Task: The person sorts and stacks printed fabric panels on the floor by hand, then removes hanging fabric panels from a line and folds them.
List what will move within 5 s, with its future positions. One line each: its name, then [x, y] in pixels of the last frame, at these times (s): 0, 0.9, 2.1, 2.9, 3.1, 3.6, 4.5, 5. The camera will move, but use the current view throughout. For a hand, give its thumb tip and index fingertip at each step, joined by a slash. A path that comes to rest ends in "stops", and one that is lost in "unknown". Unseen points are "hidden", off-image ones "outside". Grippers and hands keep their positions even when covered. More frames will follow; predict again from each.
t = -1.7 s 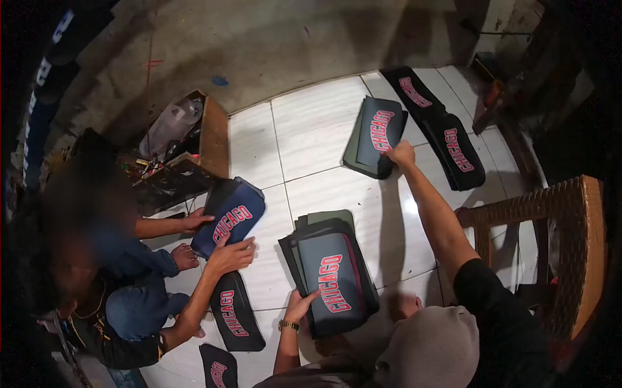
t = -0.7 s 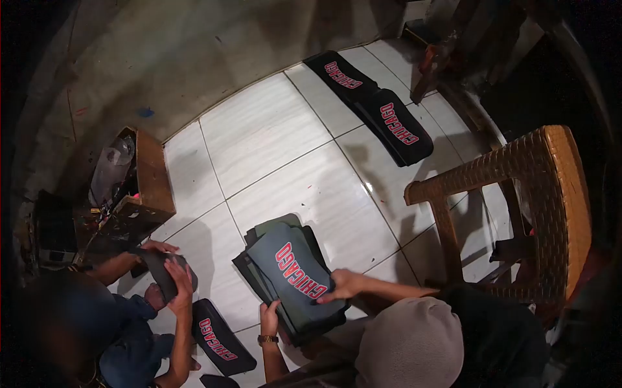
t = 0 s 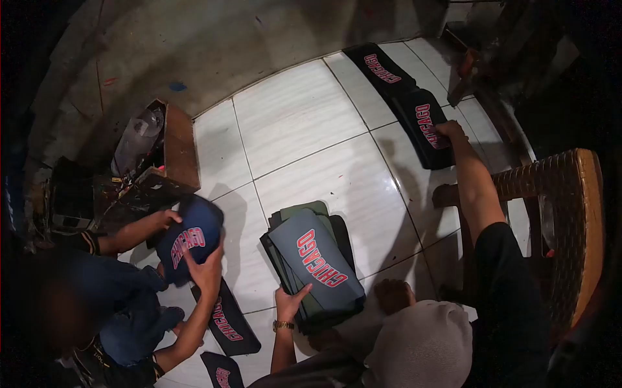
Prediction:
thick stack of Chicago fabric panels: [311, 274] [299, 280] [310, 263] [311, 263] [310, 265] [310, 272] [324, 273] [315, 290]
black Chicago fabric panels: [428, 128] [328, 248] [315, 270] [315, 270] [315, 270] hidden hidden hidden
black Chicago fabric panels: [379, 69] [379, 69] [377, 72] [361, 88] [334, 177] [316, 269] [328, 269] hidden
left hand: [309, 285]/[303, 281] [301, 286]/[299, 283] [309, 290]/[302, 282] [311, 291]/[303, 280] [308, 290]/[301, 281] [295, 284]/[299, 281] [329, 296]/[314, 282] [294, 308]/[268, 289]
right hand: [433, 128]/[448, 130] [345, 245]/[347, 242] [390, 87]/[413, 85] [370, 102]/[369, 102] [352, 197]/[347, 193] [337, 294]/[339, 282] [342, 266]/[339, 268] [324, 285]/[316, 269]

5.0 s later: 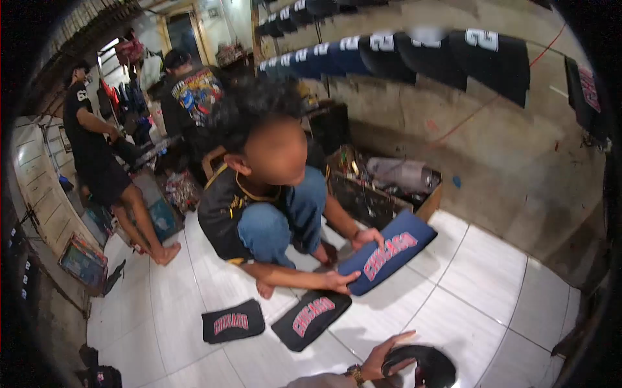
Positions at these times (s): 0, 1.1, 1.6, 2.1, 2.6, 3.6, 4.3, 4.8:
thick stack of Chicago fabric panels: [422, 366] [422, 350] [419, 351] [423, 356] [424, 357] [428, 369] [459, 352] [416, 351]
left hand: [410, 361]/[412, 338] [413, 356]/[413, 343] [414, 356]/[413, 343] [414, 356]/[417, 341] [414, 362]/[421, 345] [420, 365]/[431, 345] [437, 338]/[450, 321] [391, 359]/[396, 362]
right hand: [422, 370]/[429, 359] [431, 363]/[447, 347] [434, 365]/[449, 350] [438, 368]/[449, 353] [431, 363]/[445, 345] [437, 374]/[448, 358] [466, 348]/[468, 337] [384, 380]/[395, 368]

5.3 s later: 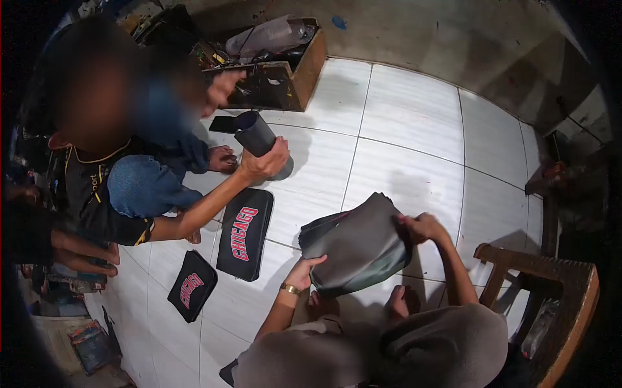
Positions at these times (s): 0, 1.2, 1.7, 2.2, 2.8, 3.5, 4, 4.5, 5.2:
thick stack of Chicago fabric panels: [354, 245] [356, 227] [356, 219] [356, 210] [357, 210] [357, 203] [358, 202] [356, 205] [357, 218]
left hand: [325, 256]/[329, 250] [328, 259]/[315, 243] [326, 237]/[309, 224] [322, 231]/[307, 220] [315, 215]/[311, 196] [335, 221]/[331, 197] [330, 225]/[330, 204] [326, 224]/[327, 204] [346, 205]/[324, 169]
right hand: [399, 219]/[419, 235] [395, 256]/[395, 241] [393, 238]/[403, 216] [393, 231]/[399, 214] [389, 220]/[397, 198] [389, 222]/[380, 186] [389, 221]/[375, 184] [382, 219]/[385, 197] [375, 230]/[374, 229]

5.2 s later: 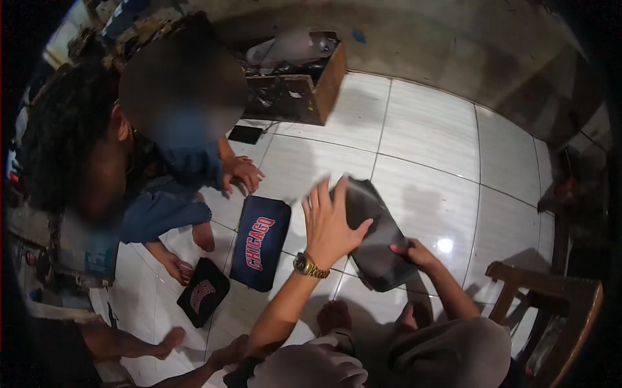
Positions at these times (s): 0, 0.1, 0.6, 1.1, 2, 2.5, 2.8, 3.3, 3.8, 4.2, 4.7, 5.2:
thick stack of Chicago fabric panels: [374, 235] [373, 234] [369, 245] [370, 244] [371, 244] [376, 244] [376, 244] [390, 222] [382, 226] [363, 228] [376, 242] [405, 255]
left hand: [367, 223]/[347, 187] [362, 239]/[335, 234] [358, 261]/[358, 254] [354, 262]/[365, 258] [361, 266]/[355, 249] [364, 269]/[366, 257] [376, 271]/[366, 247] [405, 271]/[400, 244] [387, 257]/[384, 234] [386, 270]/[381, 245] [391, 272]/[386, 242] [377, 279]/[367, 237]
right hand: [392, 247]/[390, 246] [392, 251]/[389, 250] [388, 267]/[384, 263] [390, 267]/[385, 263] [394, 268]/[388, 259] [399, 269]/[391, 262] [397, 273]/[396, 252] [372, 286]/[390, 256] [455, 239]/[446, 214] [366, 264]/[377, 172] [399, 269]/[393, 205] [419, 253]/[422, 242]

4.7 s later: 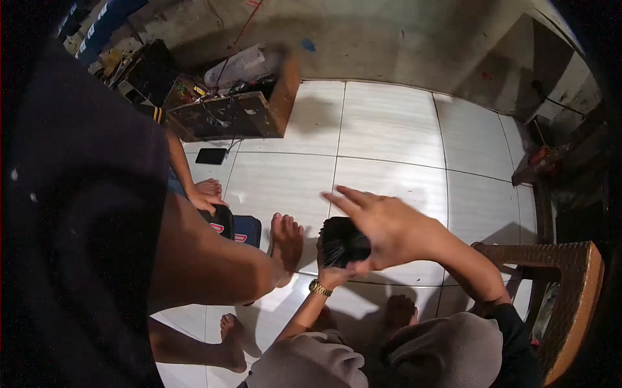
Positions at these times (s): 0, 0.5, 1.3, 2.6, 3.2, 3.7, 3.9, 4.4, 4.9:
thick stack of Chicago fabric panels: [344, 242] [369, 252] [357, 271] [354, 275] [342, 258] [339, 247] [328, 246] [334, 242] [334, 243]
left hand: [364, 270]/[355, 241] [348, 278]/[331, 239] [327, 274]/[327, 271] [324, 277]/[324, 272] [317, 273]/[306, 260] [310, 265]/[299, 255] [300, 260]/[288, 250] [307, 258]/[296, 249] [308, 256]/[302, 242]
right hand: [355, 265]/[337, 205] [378, 248]/[380, 237] [388, 251]/[391, 252] [379, 255]/[381, 244] [377, 267]/[381, 247] [376, 259]/[375, 242] [370, 258]/[372, 239] [373, 248]/[376, 236] [356, 248]/[365, 225]

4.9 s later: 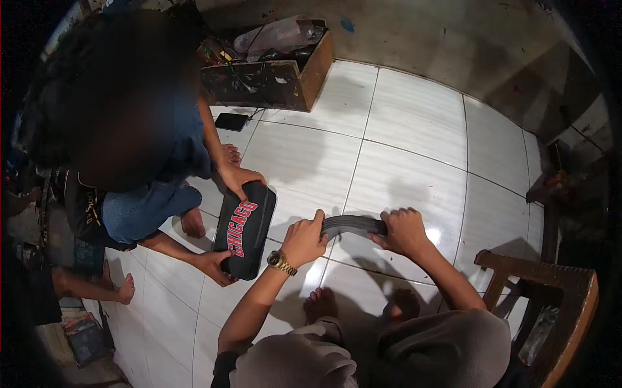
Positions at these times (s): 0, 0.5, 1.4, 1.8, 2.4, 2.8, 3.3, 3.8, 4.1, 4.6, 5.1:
thick stack of Chicago fabric panels: [354, 226] [352, 223] [361, 224] [359, 235] [359, 236] [359, 239] [361, 241] [349, 217] [367, 242] [356, 228] [376, 239]
left hand: [325, 236]/[320, 220] [326, 232]/[318, 222] [346, 238]/[330, 249] [350, 260]/[355, 253] [349, 258]/[355, 257] [347, 264]/[341, 247] [347, 270]/[349, 255] [373, 265]/[355, 241] [364, 256]/[359, 239] [369, 244]/[350, 219] [373, 253]/[347, 220]
right hand: [375, 235]/[387, 213] [374, 229]/[385, 217] [383, 236]/[379, 242] [379, 251]/[374, 258] [376, 261]/[374, 246] [377, 263]/[374, 249] [379, 267]/[375, 256] [366, 274]/[381, 243] [365, 281]/[362, 264] [335, 252]/[344, 193] [381, 242]/[380, 198]

